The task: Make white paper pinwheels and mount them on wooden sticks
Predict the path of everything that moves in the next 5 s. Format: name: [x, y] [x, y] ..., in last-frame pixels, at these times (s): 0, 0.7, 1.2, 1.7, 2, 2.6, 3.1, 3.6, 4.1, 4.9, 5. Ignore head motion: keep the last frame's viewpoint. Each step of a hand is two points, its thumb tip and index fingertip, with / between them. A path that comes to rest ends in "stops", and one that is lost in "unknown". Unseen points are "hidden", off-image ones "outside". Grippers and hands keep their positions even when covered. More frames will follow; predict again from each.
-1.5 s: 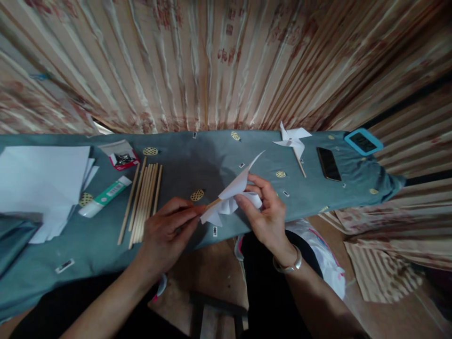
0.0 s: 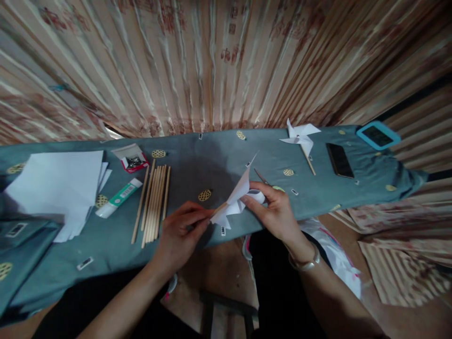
white paper pinwheel: [237, 200] [239, 206] [228, 218] [224, 229] [223, 229] [221, 228] stops
wooden stick: [215, 211] [209, 229] [211, 257] [212, 285] [214, 284] [221, 288] [220, 285] [217, 278] [214, 273] [213, 279] [213, 281]
left hand: [207, 217]/[216, 214] [218, 229]/[221, 231] [219, 248]/[218, 257] [221, 261]/[221, 266] [224, 260]/[222, 258] [230, 262]/[227, 258] [226, 258]/[226, 256] [225, 252]/[225, 260] stops
right hand: [242, 198]/[237, 189] [246, 197]/[236, 193] [235, 204]/[229, 205] [230, 217]/[221, 209] [227, 220]/[221, 215] [225, 220]/[220, 217] [225, 219]/[223, 219] [224, 217]/[224, 221] [225, 216]/[226, 219] [224, 218]/[224, 220] [224, 218]/[223, 221]

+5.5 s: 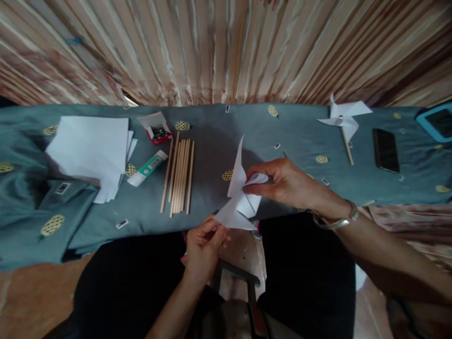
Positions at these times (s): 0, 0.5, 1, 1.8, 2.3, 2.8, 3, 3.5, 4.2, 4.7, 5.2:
white paper pinwheel: [241, 192] [252, 166] [248, 159] [239, 172] [234, 170] [229, 168] [227, 165] stops
metal thumbtack: hidden hidden hidden hidden [240, 169] [233, 167] [233, 163] [233, 166] [229, 169] stops
left hand: [232, 225]/[231, 237] [227, 183]/[235, 187] [219, 173]/[226, 180] [215, 153]/[225, 155] [233, 169]/[229, 156] [235, 171]/[227, 166] [231, 168]/[224, 163] [232, 168]/[226, 165] [230, 170]/[224, 164] stops
right hand: [244, 191]/[243, 190] [256, 164]/[253, 163] [250, 158]/[250, 162] [247, 175]/[247, 172] [240, 171]/[240, 169] [235, 167]/[238, 158] [240, 165]/[244, 143] [236, 169]/[229, 165] [232, 169]/[233, 169] [231, 170]/[228, 169] [231, 171]/[231, 172]

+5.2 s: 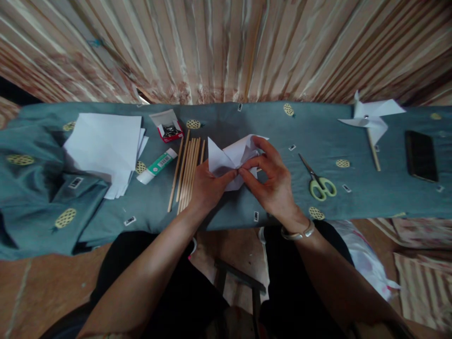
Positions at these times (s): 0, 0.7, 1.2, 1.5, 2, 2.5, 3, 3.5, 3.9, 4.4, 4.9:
white paper pinwheel: [235, 166] [235, 167] [234, 167] [229, 160] [236, 165] [239, 168] [240, 170] [252, 161] [258, 162] stops
metal thumbtack: [238, 170] [237, 172] [238, 173] [265, 168] [268, 170] [255, 172] [243, 174] [259, 163] [265, 163] hidden hidden
left hand: [241, 170]/[233, 163] [240, 171]/[233, 166] [239, 171]/[233, 165] [233, 166]/[225, 158] [240, 169]/[233, 162] [245, 172]/[237, 166] [249, 175]/[239, 168] [238, 167]/[236, 158] [233, 185]/[245, 173] [244, 179]/[244, 178] [243, 178]/[242, 180]
right hand: [242, 171]/[242, 173] [241, 174]/[242, 173] [241, 177]/[242, 177] [267, 169]/[268, 170] [273, 177]/[268, 175] [246, 178]/[247, 171] [244, 174]/[250, 174] [260, 164]/[266, 168] [266, 165]/[272, 168] [262, 169]/[267, 172] [261, 171]/[266, 172]

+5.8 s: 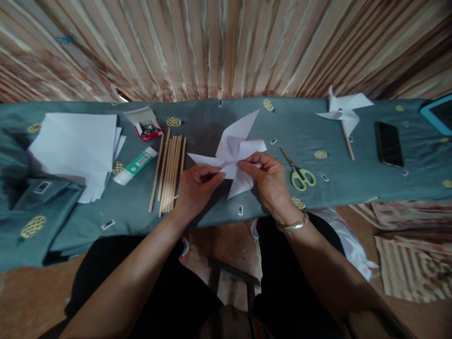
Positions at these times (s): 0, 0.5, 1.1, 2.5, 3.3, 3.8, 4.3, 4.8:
white paper pinwheel: [233, 159] [236, 167] [230, 168] [230, 169] [230, 170] [229, 168] [216, 156] [197, 147]
metal thumbtack: hidden hidden [232, 172] [234, 172] [233, 174] [239, 170] [245, 166] [249, 163]
left hand: [226, 175]/[224, 174] [217, 175]/[205, 141] [234, 175]/[225, 158] [234, 172]/[227, 164] [235, 174]/[227, 166] [235, 171]/[227, 164] [221, 158]/[212, 151] [202, 147]/[192, 146]
right hand: [238, 164]/[243, 164] [243, 172]/[248, 171] [235, 171]/[239, 170] [236, 174]/[243, 165] [234, 174]/[240, 168] [242, 165]/[245, 164] [289, 138]/[283, 137] [251, 166]/[247, 164]

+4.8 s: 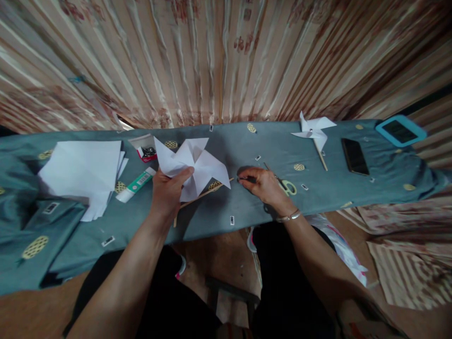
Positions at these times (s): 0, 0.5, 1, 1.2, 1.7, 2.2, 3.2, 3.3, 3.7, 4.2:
white paper pinwheel: [193, 168] [194, 169] [199, 172] [202, 173] [198, 171] [200, 172] [208, 180] stops
metal thumbtack: [239, 178] hidden hidden hidden hidden hidden [213, 183] stops
left hand: [197, 168]/[188, 166] [199, 170]/[192, 166] [204, 172]/[197, 166] [206, 174]/[199, 168] [200, 170]/[195, 165] [203, 172]/[198, 167] [212, 183]/[210, 178] [212, 183]/[210, 178] [212, 184]/[211, 180] [212, 185]/[210, 183]
right hand: [241, 180]/[237, 179] [239, 185]/[236, 187] [243, 186]/[237, 186] [240, 188]/[234, 190] [235, 189]/[232, 188] [242, 185]/[238, 186] [217, 184]/[214, 185] stops

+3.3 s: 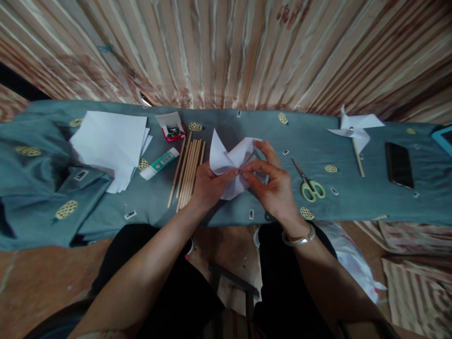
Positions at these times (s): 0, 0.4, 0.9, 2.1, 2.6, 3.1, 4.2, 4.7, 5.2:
right hand: [244, 173]/[241, 172] [244, 174]/[242, 173] [243, 173]/[241, 173] [241, 174]/[246, 164] [241, 174]/[261, 143] [241, 175]/[257, 145] [237, 174]/[248, 156] stops

